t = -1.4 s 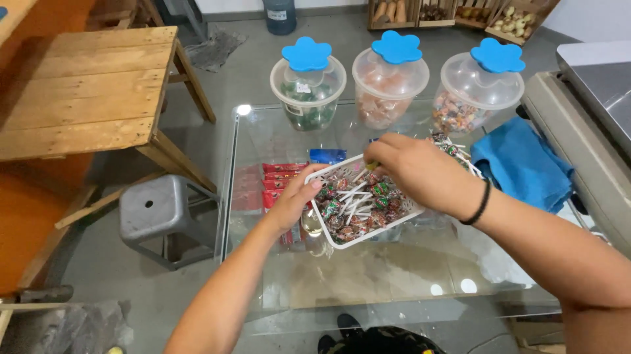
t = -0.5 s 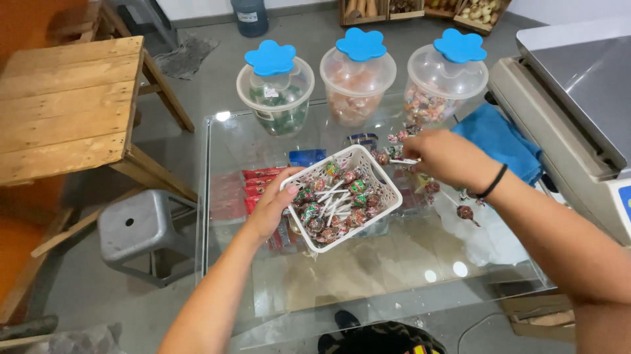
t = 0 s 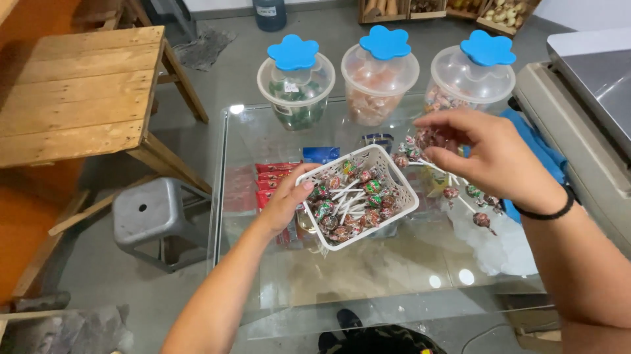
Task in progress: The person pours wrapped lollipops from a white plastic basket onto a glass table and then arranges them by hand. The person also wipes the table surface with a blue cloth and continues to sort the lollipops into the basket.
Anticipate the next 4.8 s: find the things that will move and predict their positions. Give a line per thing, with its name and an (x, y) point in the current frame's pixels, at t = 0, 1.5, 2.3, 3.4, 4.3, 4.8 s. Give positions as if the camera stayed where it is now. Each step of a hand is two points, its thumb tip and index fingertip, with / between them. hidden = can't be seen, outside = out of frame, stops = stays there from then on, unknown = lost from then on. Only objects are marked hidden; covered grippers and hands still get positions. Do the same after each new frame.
red-brown wrapped lollipop: (430, 139) (405, 150) (336, 182) (335, 181) hidden hidden
red patterned wrapped lollipop: hidden hidden hidden hidden (439, 120) (402, 142)
left hand: (313, 184)/(323, 171) (311, 186)/(323, 170) (312, 183)/(324, 168) (314, 184)/(326, 168) (358, 180)/(352, 173) (347, 173)/(350, 161)
right hand: (427, 157)/(415, 131) (399, 158)/(393, 137) (356, 183)/(348, 166) (370, 181)/(365, 151) (446, 137)/(441, 125) (383, 169)/(372, 167)

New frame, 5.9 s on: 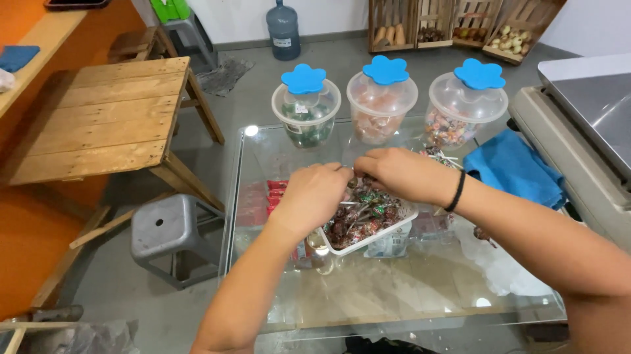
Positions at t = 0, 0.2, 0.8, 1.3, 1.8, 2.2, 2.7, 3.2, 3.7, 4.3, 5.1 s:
red and white wrapped lollipop: hidden hidden hidden hidden hidden hidden (418, 158) (418, 158) (416, 156) (411, 136) hidden
left hand: (344, 198)/(343, 184) (347, 200)/(342, 195) (347, 204)/(334, 201) (342, 208)/(336, 202) (350, 208)/(359, 192) (364, 208)/(366, 196) (363, 217)/(375, 211) (359, 207)/(356, 207) (359, 204)/(360, 197) (355, 183)/(354, 190) (348, 194)/(348, 189)
right hand: (377, 185)/(365, 177) (373, 187)/(364, 181) (374, 177)/(367, 182) (374, 182)/(360, 182) (385, 174)/(376, 160) (444, 156)/(440, 146) (426, 156)/(431, 136) (370, 191)/(359, 187) (422, 153)/(413, 141) (402, 147)/(406, 127) (370, 180)/(360, 175)

